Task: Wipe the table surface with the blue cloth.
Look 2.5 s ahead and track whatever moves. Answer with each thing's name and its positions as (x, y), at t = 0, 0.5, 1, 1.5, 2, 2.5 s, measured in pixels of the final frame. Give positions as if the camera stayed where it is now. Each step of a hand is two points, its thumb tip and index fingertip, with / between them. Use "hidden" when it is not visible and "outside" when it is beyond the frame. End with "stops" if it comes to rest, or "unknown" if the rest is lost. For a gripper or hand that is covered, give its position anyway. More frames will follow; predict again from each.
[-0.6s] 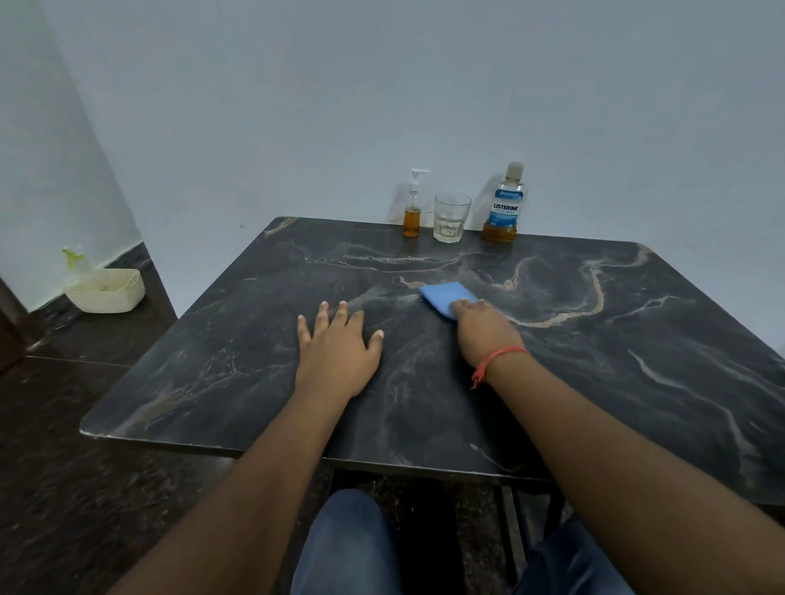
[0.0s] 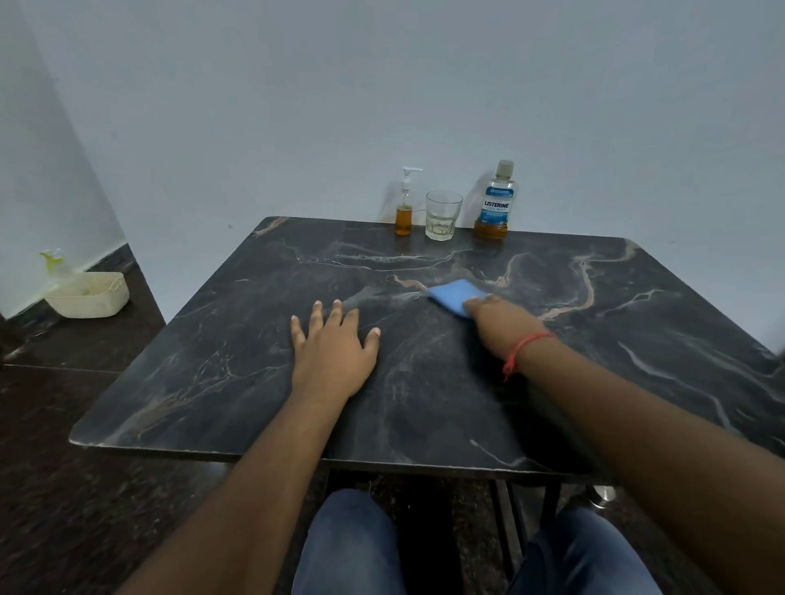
blue cloth: (457, 297) (513, 302) (463, 332) (443, 332) (376, 272) (350, 233)
left hand: (374, 327)/(353, 306) (374, 325)/(350, 305) (374, 325)/(350, 308) (377, 324)/(354, 304) (339, 295)/(319, 278) (339, 295)/(321, 275)
right hand: (465, 312)/(464, 300) (538, 327)/(524, 319) (463, 348)/(463, 347) (422, 344)/(429, 308) (354, 281)/(367, 260) (334, 238)/(348, 224)

